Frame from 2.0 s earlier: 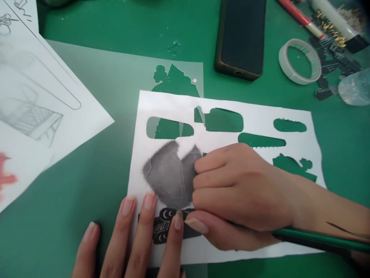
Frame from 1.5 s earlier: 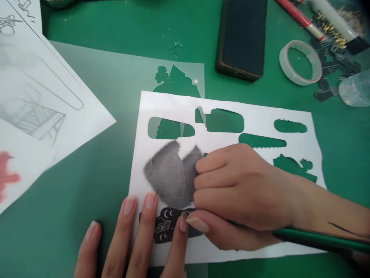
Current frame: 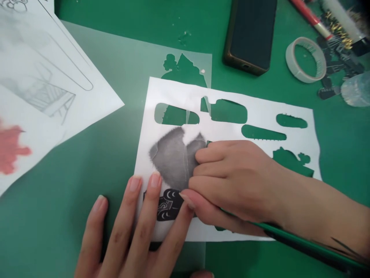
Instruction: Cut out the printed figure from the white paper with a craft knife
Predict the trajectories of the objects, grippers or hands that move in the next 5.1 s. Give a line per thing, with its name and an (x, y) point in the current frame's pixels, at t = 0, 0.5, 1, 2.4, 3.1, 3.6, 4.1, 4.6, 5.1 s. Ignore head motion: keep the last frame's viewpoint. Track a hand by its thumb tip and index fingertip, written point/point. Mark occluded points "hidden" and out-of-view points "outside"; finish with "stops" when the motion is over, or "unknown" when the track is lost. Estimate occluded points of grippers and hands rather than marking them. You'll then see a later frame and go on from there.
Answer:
green craft knife: (292, 242) (297, 235) (292, 229) (294, 224) (292, 222) (294, 222) (294, 221) (312, 133) hidden
left hand: (193, 262)/(185, 203) (189, 254)/(186, 200) (181, 259)/(187, 202) unknown
right hand: (187, 193)/(216, 205) (187, 198)/(220, 201) (186, 199)/(219, 200) (189, 206)/(227, 198) (192, 203)/(229, 197) (194, 205)/(230, 197) (191, 203)/(230, 200) (270, 112)/(291, 131) (269, 107)/(270, 85)

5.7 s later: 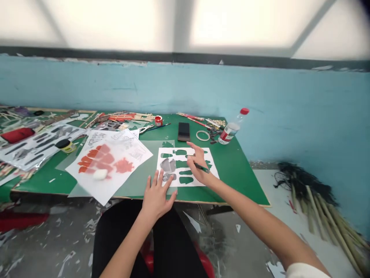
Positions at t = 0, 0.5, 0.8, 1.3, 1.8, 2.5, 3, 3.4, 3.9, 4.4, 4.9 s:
green craft knife: (200, 167) (187, 214) (174, 201) (174, 199) (173, 207) (175, 207) (175, 207) (175, 207) (174, 206) (175, 200) (178, 193)
left hand: (174, 191)/(172, 176) (172, 190)/(170, 176) (170, 189)/(169, 176) (166, 184)/(164, 174) (163, 183)/(170, 176) (160, 183)/(171, 176) (161, 186)/(171, 178) (160, 190)/(172, 179) (159, 187)/(172, 178) (160, 184)/(172, 176) (161, 186)/(173, 175)
right hand: (189, 157)/(192, 168) (181, 206)/(180, 192) (171, 198)/(170, 185) (172, 197)/(169, 185) (182, 197)/(171, 184) (182, 195)/(172, 184) (188, 199)/(171, 183) (189, 201)/(171, 183) (182, 193)/(172, 184) (178, 190)/(173, 185) (179, 189)/(172, 185)

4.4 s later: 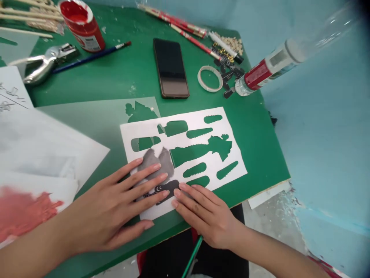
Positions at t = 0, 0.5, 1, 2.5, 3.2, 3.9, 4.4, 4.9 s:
green craft knife: (195, 253) (198, 238) (197, 244) (198, 244) (197, 243) (196, 248) (222, 263) (229, 161)
left hand: (148, 215)/(170, 192) (152, 219)/(171, 190) (147, 213)/(171, 190) (148, 213)/(169, 192) (150, 214)/(170, 192) (155, 218)/(172, 190) (151, 216)/(173, 192) (151, 213)/(172, 194)
right hand: (189, 216)/(173, 202) (192, 217)/(173, 203) (191, 218)/(173, 202) (192, 218)/(173, 202) (194, 219)/(174, 202) (194, 217)/(174, 202) (201, 211)/(180, 201) (214, 150)/(215, 138)

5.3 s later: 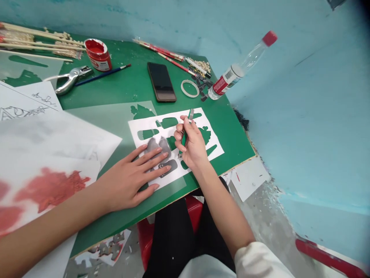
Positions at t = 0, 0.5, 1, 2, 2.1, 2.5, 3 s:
green craft knife: (186, 133) (175, 132) (181, 134) (184, 138) stops
right hand: (184, 114)/(181, 118) (174, 112)/(171, 117) (188, 109)/(181, 127) (194, 113)/(184, 132) (195, 112)/(184, 132) stops

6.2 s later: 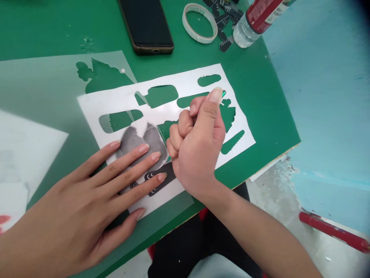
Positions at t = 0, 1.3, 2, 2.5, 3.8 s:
right hand: (214, 75)/(196, 120) (219, 89)/(197, 117) stops

